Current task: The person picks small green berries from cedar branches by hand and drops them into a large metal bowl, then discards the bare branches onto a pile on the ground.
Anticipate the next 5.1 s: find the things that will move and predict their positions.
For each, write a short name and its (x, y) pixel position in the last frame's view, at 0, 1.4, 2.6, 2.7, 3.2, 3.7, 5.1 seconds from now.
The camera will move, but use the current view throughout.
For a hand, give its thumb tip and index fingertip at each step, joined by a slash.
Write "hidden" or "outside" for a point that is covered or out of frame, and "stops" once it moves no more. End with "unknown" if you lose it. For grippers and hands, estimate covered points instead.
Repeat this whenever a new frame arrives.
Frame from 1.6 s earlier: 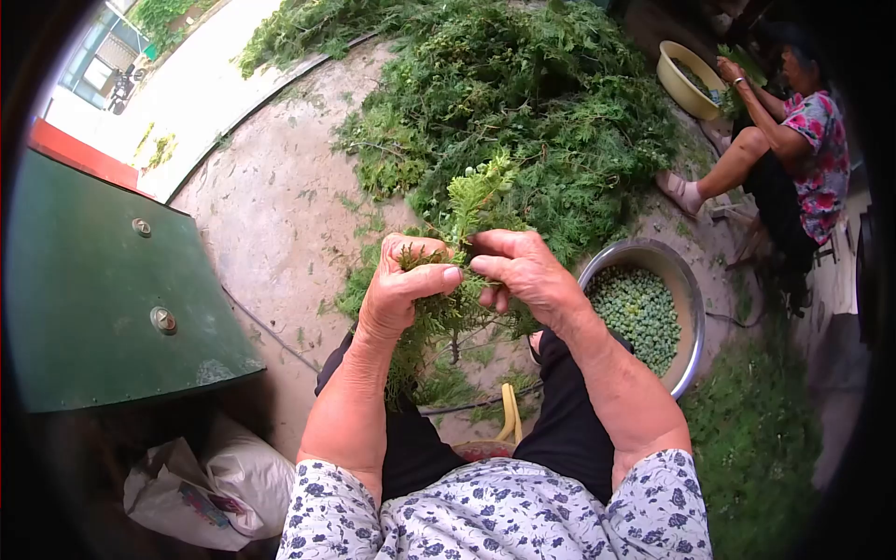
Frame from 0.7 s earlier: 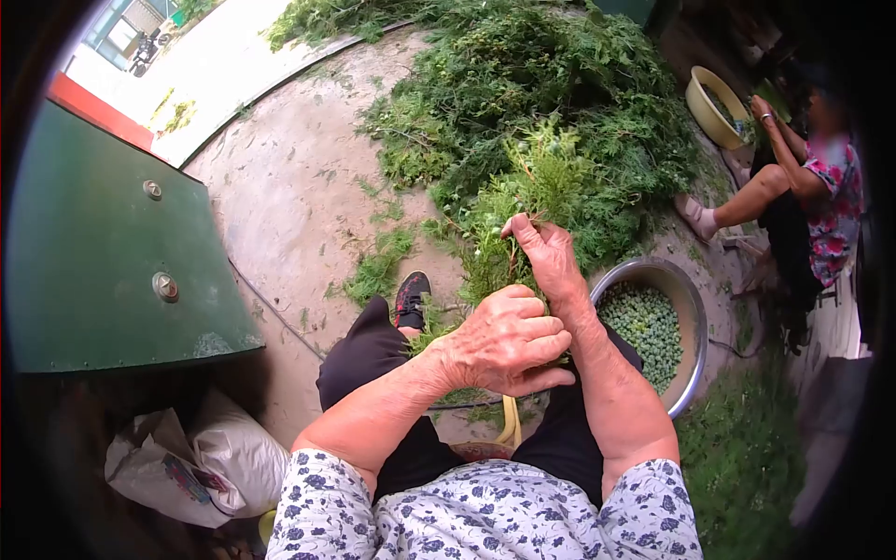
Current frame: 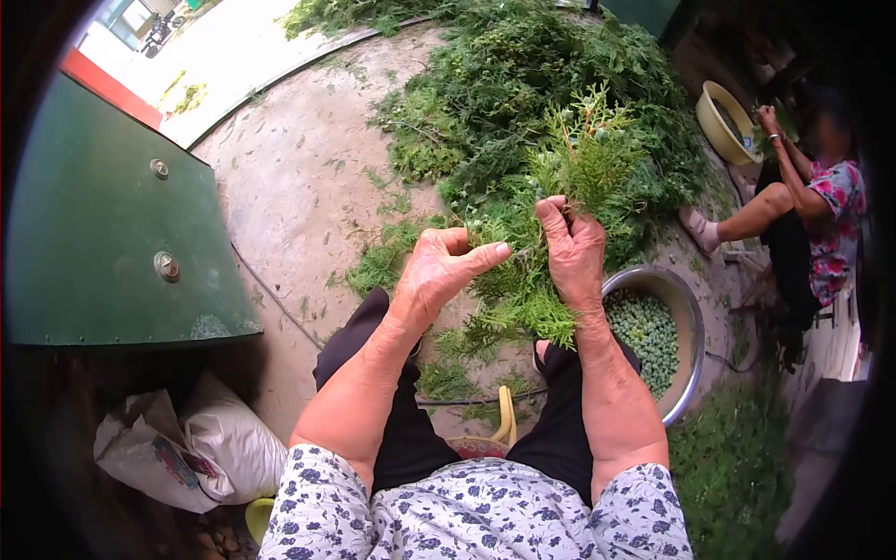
cedar branch with green berries: (553, 224) (531, 226) (523, 231) (526, 232) (533, 229) (543, 222) (526, 222)
left hand: (501, 252)/(484, 263) (478, 209)/(481, 216) (485, 202)/(484, 201) (483, 202)/(482, 202) (497, 210)/(487, 196) (425, 182)/(432, 185) (505, 217)/(509, 203)
right hand: (539, 204)/(543, 210) (518, 246)/(509, 222) (496, 237)/(502, 218) (503, 234)/(505, 221) (516, 226)/(511, 230) (521, 218)/(526, 238) (508, 219)/(515, 219)

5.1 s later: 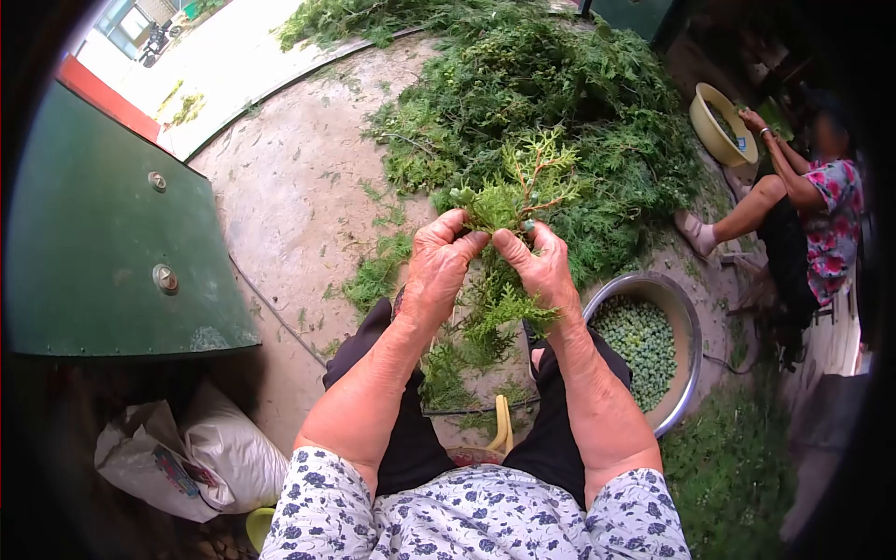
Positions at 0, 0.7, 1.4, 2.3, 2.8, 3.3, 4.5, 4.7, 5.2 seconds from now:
cedar branch with green berries: (512, 235) (519, 234) (507, 235) (519, 238) (503, 254) (509, 283) (425, 399) (444, 404) (455, 412)
left hand: (491, 231)/(495, 217) (484, 227)/(482, 233) (497, 235)/(483, 225) (438, 198)/(444, 202) (728, 295)/(705, 270) (490, 284)/(488, 273) (420, 392)/(423, 377) (434, 396)/(438, 382) (438, 412)/(446, 391)
right hand: (494, 233)/(503, 232) (515, 229)/(505, 228) (498, 248)/(488, 238) (509, 248)/(500, 242) (493, 259)/(503, 258) (506, 301)/(510, 281) (427, 414)/(432, 385) (441, 409)/(445, 384) (465, 401)/(467, 383)

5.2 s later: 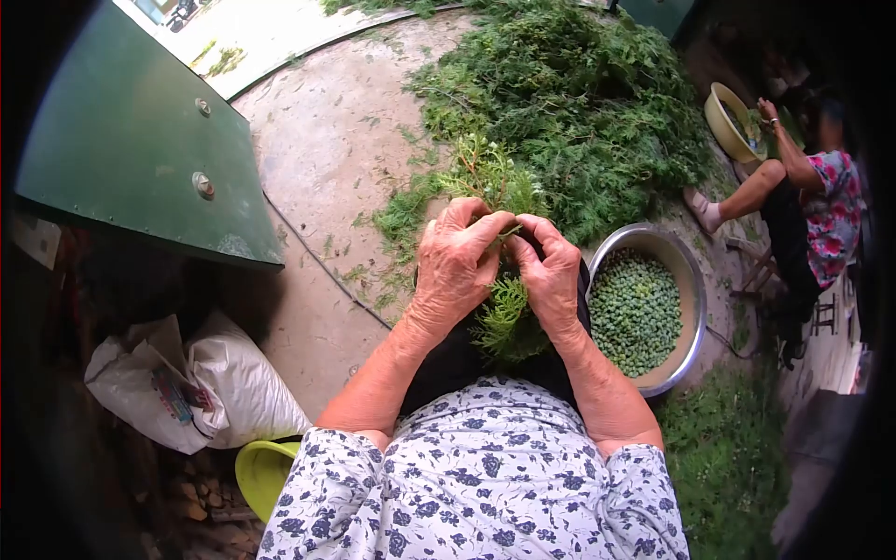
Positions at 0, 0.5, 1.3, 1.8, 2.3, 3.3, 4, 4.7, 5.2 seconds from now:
left hand: (487, 242)/(500, 205) (502, 243)/(504, 222) (484, 243)/(488, 231) (448, 213)/(439, 205) (490, 223)/(480, 224) (493, 226)/(495, 220) (492, 229)/(490, 225) (495, 238)/(492, 230) (494, 239)/(493, 230)
right hand: (508, 242)/(512, 224) (520, 245)/(527, 233) (502, 300)/(500, 278) (491, 306)/(493, 287) (520, 264)/(526, 253) (507, 225)/(505, 215) (506, 233)/(508, 218) (523, 219)/(517, 212) (552, 205)/(548, 203)

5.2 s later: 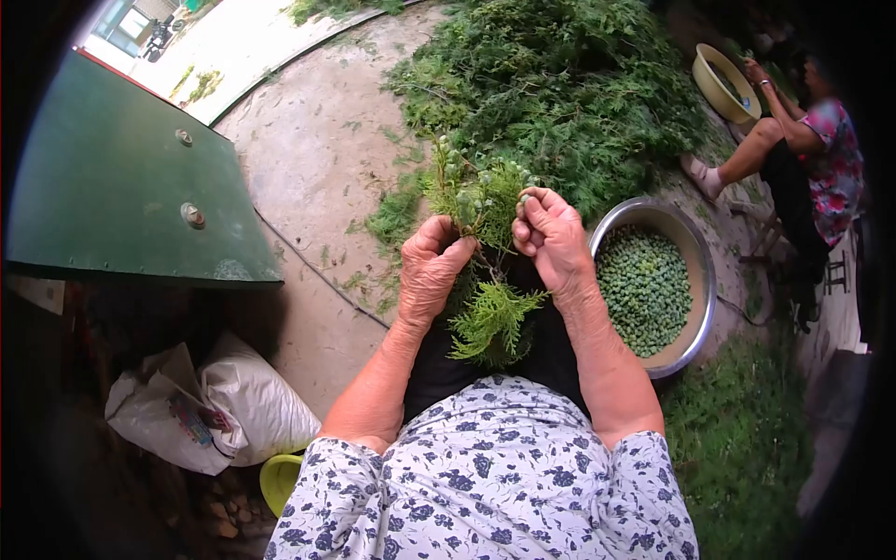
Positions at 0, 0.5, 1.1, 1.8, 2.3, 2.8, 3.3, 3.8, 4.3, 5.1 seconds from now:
right hand: (529, 197)/(525, 195) (654, 240)/(656, 227) (503, 222)/(501, 199) (501, 222)/(494, 203) (548, 199)/(545, 185) (553, 177)/(550, 178) (506, 210)/(501, 207) (489, 228)/(482, 206) (637, 221)/(636, 214) (548, 173)/(544, 169)

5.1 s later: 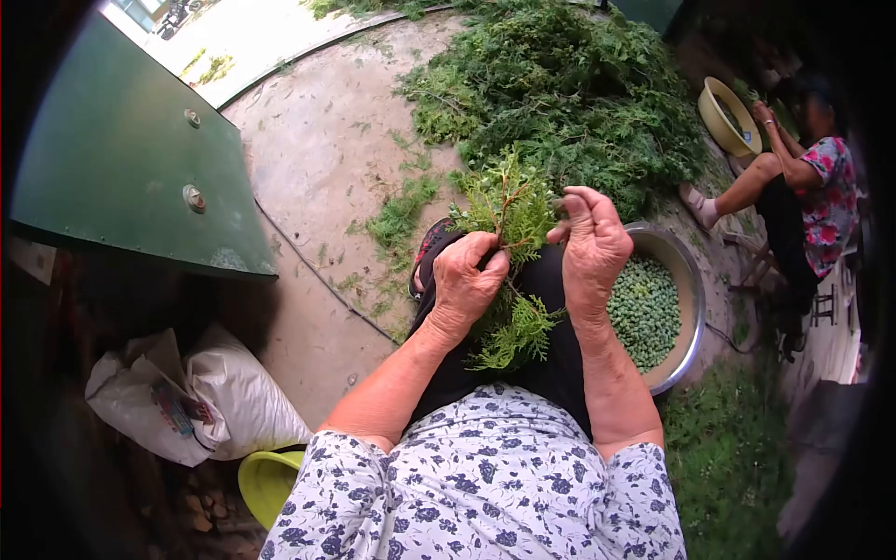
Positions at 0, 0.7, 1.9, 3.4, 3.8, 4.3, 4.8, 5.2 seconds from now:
cedar branch with green berries: (510, 252) (508, 253) (521, 255) (499, 263) stops
left hand: (503, 251)/(496, 244) (505, 260)/(500, 249) (510, 264)/(507, 253) (484, 235)/(488, 240) (476, 239)/(479, 238) (482, 246)/(488, 245) stops
right hand: (572, 193)/(568, 188) (521, 220)/(514, 212) (554, 230)/(549, 213) (534, 219)/(530, 210) (540, 205)/(525, 194) (570, 185)/(562, 176) (551, 192)/(541, 193) (501, 234)/(500, 238)

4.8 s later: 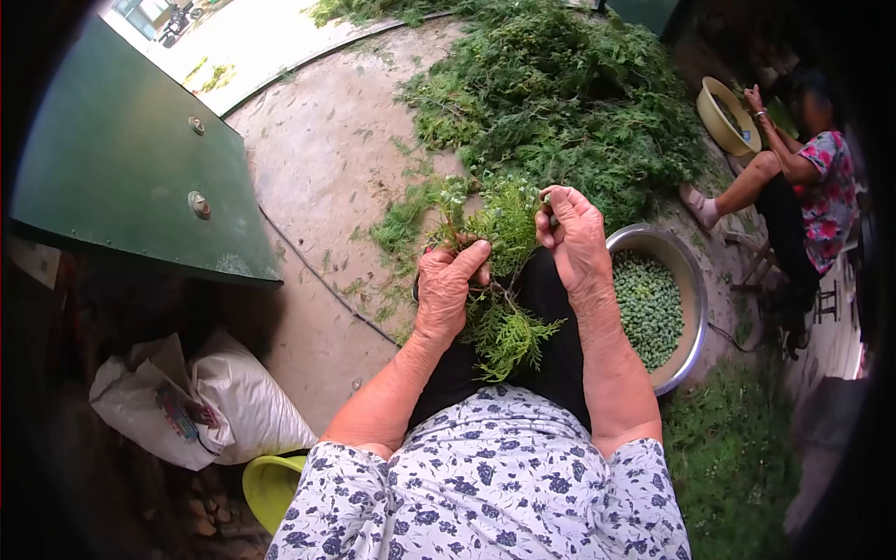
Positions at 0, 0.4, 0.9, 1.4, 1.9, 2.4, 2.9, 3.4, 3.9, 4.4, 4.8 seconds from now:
cedar branch with green berries: (496, 266) (496, 266) (498, 266) (491, 260) (481, 262) (474, 260) (493, 263) (501, 260) (511, 264) stops
left hand: (482, 245)/(486, 246) (487, 241)/(488, 243) (481, 239)/(488, 245) (477, 234)/(472, 237) (455, 230)/(456, 230) (458, 236)/(460, 224) (488, 247)/(492, 239) (495, 242)/(503, 231) (510, 246)/(511, 238) stops
right hand: (550, 193)/(540, 195) (502, 236)/(500, 239) (646, 253)/(646, 239) (503, 280)/(501, 263) (499, 282)/(495, 265) (485, 241)/(484, 222) (520, 217)/(511, 216) (507, 246)/(512, 225) (519, 249)/(523, 228) (528, 246)/(524, 239) (521, 246)/(529, 215)

